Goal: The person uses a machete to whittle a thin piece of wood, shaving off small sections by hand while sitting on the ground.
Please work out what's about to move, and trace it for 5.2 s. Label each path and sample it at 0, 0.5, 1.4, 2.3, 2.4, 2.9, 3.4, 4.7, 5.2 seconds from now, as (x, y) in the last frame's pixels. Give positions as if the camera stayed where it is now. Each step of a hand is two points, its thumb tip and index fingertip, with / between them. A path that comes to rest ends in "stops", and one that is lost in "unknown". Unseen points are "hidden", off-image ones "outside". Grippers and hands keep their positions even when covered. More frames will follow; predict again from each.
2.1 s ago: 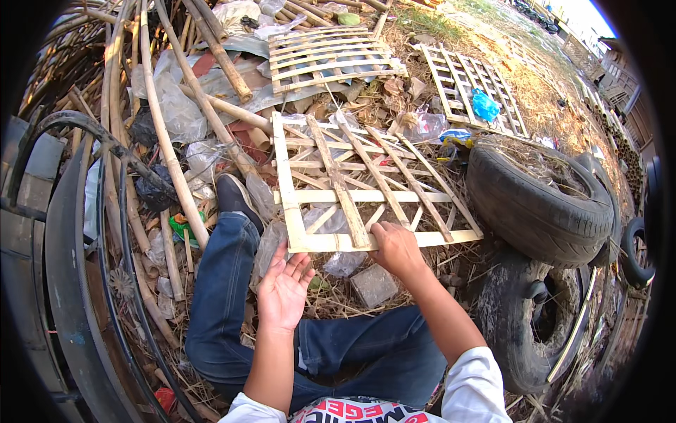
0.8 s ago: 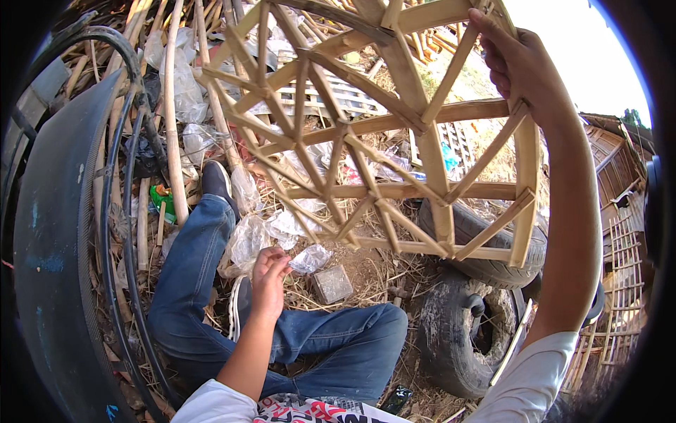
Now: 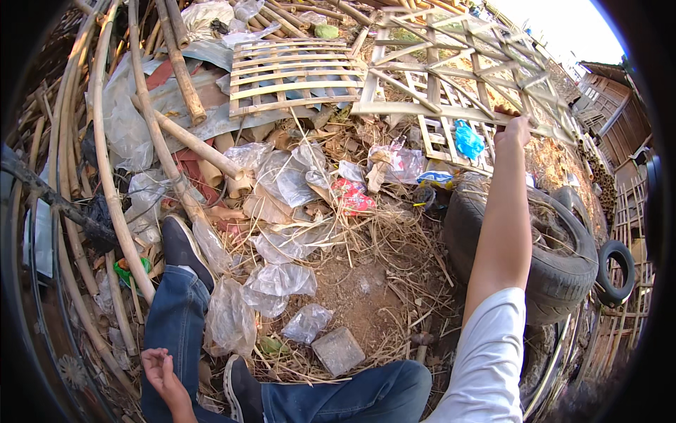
bamboo lattice panel with diagonal slats: (459, 72) (451, 123) stops
pale flat bamboo strip: (549, 370) (549, 370) (549, 370) (536, 404) (532, 407) outside outside stops
long weathered bamboo strip: hidden hidden hidden hidden hidden hidden hidden (550, 407) outside
short pale bamboo slat: hidden hidden hidden (554, 404) (554, 404) (554, 404) (554, 404) (554, 404) (542, 421)
left hand: (166, 357)/(160, 353) (199, 373)/(188, 364) outside outside/(372, 421) outside/(364, 420) outside/(412, 422) outside outside outside/(493, 408)
right hand: (528, 115)/(515, 115) (419, 157)/(412, 158) (535, 411)/(545, 409) (510, 421)/(507, 421) (507, 422)/(505, 422) outside outside (541, 414)/(537, 414) outside

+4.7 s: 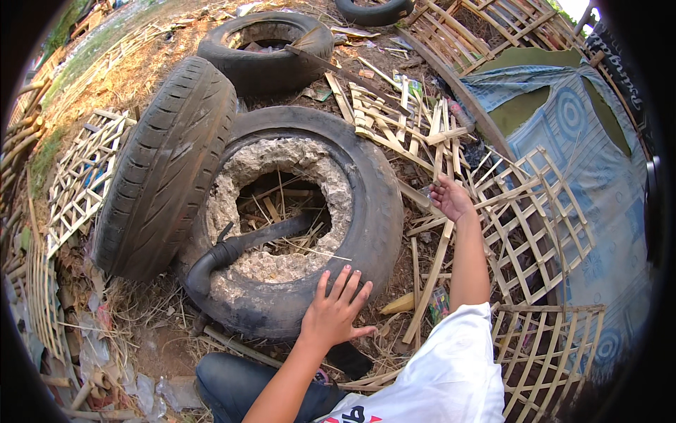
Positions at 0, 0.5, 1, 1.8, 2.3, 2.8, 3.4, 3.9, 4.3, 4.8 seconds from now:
long weathered bamboo strip: (438, 159) (357, 296) (186, 365) outside (190, 414) (126, 365) (101, 360) (99, 393) (107, 410) (116, 414)
short pale bamboo slat: (450, 134) (418, 214) (409, 225) stops
machete with black handle: (269, 234) (269, 234) (269, 234) (269, 234) (269, 234) (269, 234) (256, 223) (300, 252) (292, 319) (167, 349)
left hand: (375, 328)/(368, 284) (286, 361)/(262, 337) outside outside/(107, 406) outside outside outside outside outside outside
right hand: (439, 176)/(435, 181) (328, 366)/(329, 364) outside outside (198, 347)/(200, 332) (247, 246)/(255, 228) (244, 206)/(259, 220) (304, 260)/(308, 258) (392, 396)/(381, 358) (171, 345)/(161, 319)

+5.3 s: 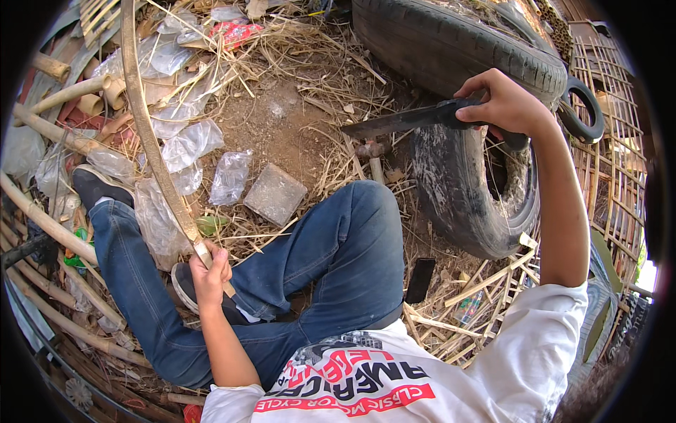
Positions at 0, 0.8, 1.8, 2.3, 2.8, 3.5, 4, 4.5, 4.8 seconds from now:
long weathered bamboo strip: (148, 143) (140, 171) (153, 151) (291, 127) (402, 145) (441, 147) (457, 159) (474, 171) (459, 155)
machete with black handle: (417, 118) (396, 120) (405, 141) (556, 235) (306, 251) (364, 197) (335, 254) (328, 301) (313, 278)
left hand: (222, 248)/(216, 260) (216, 252)/(210, 263) (228, 258)/(221, 267) (321, 285)/(293, 293) (368, 306)/(334, 316) (388, 298)/(360, 302) (393, 310)/(369, 307) (399, 320)/(381, 313) (395, 313)/(380, 300)
right hand: (463, 113)/(465, 97) (455, 105)/(458, 89) (441, 158)/(448, 123) (521, 241)/(548, 225) (431, 248)/(440, 227) (469, 228)/(483, 205) (464, 219)/(482, 199) (462, 241)/(476, 232) (455, 242)/(468, 228)

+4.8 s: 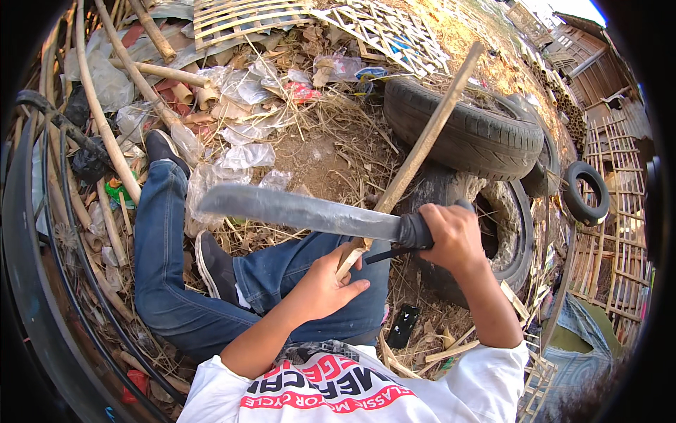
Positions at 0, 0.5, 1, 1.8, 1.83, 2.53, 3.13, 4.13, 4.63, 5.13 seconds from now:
long weathered bamboo strip: (414, 161) (415, 165) (419, 169) (420, 167) (425, 171) (417, 181) (428, 173) (399, 150) (374, 139) (352, 148)
machete with black handle: (317, 215) (341, 170) (345, 183) (345, 178) (338, 202) (397, 131) (379, 147) (374, 121) (355, 115) (379, 75)
left hand: (369, 280)/(358, 263) (372, 275)/(365, 251) (366, 285)/(359, 262) (373, 269)/(363, 249) (371, 273)/(361, 253) (364, 276)/(346, 261) (366, 277)/(347, 266) (336, 252)/(318, 239) (321, 246)/(305, 236) (305, 253)/(289, 244)
right hand: (424, 242)/(427, 216) (434, 226)/(441, 205) (445, 217)/(452, 193) (436, 227)/(444, 204) (439, 225)/(446, 203) (472, 203)/(482, 180) (467, 215)/(476, 192) (456, 188)/(468, 164) (447, 155)/(452, 140) (455, 134)/(464, 117)

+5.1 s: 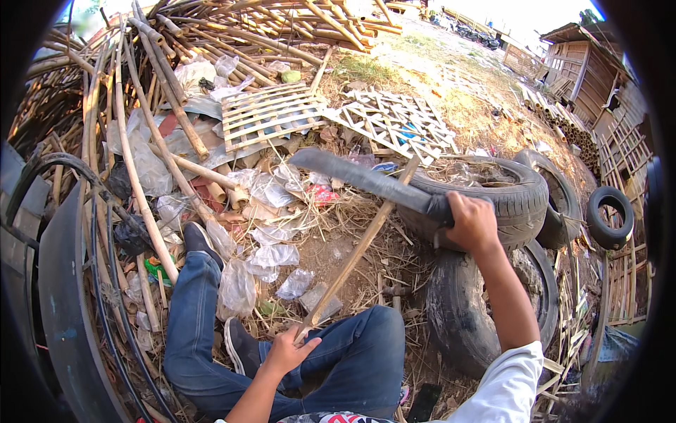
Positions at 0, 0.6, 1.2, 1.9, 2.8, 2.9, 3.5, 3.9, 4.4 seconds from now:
long weathered bamboo strip: (359, 249) (346, 242) (367, 246) (384, 257) (390, 279) (387, 277) (382, 282) (383, 286) (382, 290)
machete with black handle: (372, 182) (408, 157) (431, 176) (358, 249) (360, 278) (364, 274) (361, 282) (332, 306) (360, 288)
left hand: (319, 341)/(305, 333) (323, 341)/(310, 340) (313, 339)/(304, 330) (317, 338)/(306, 331) (324, 338)/(311, 334) (328, 339)/(315, 335) (333, 348)/(321, 344) (334, 348)/(325, 342) (332, 364)/(317, 359)
right hand: (447, 222)/(452, 205) (428, 250)/(432, 229) (427, 288)/(427, 267) (378, 349)/(371, 333) (380, 370)/(369, 355) (378, 368)/(368, 353) (381, 373)/(369, 360) (371, 385)/(357, 373) (387, 376)/(376, 360)

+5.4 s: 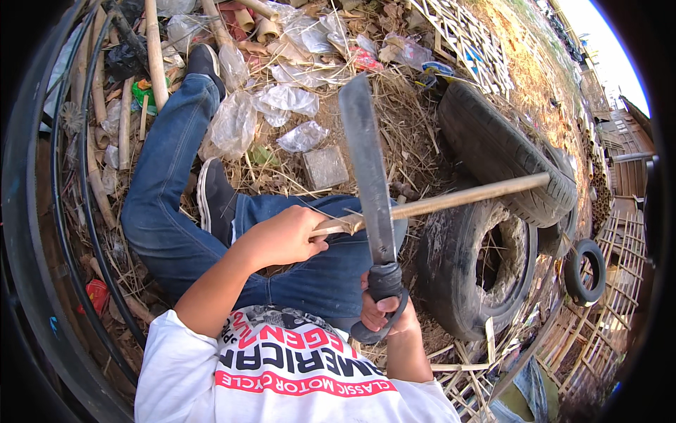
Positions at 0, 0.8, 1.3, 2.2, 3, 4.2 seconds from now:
long weathered bamboo strip: (423, 206) (426, 197) (424, 194) (428, 185) (428, 206) (452, 211)
machete with black handle: (371, 185) (482, 167) (328, 184) (347, 173) (528, 148) (433, 158)
left hand: (325, 245)/(325, 230) (337, 281)/(332, 256) (362, 285)/(349, 260) (370, 291)/(357, 262) (363, 302)/(357, 275) (385, 298)/(381, 269)
right hand: (384, 303)/(367, 282) (412, 274)/(423, 249) (400, 268)/(417, 238) (427, 267)/(443, 234) (516, 235)/(531, 225) (471, 256)/(489, 236)

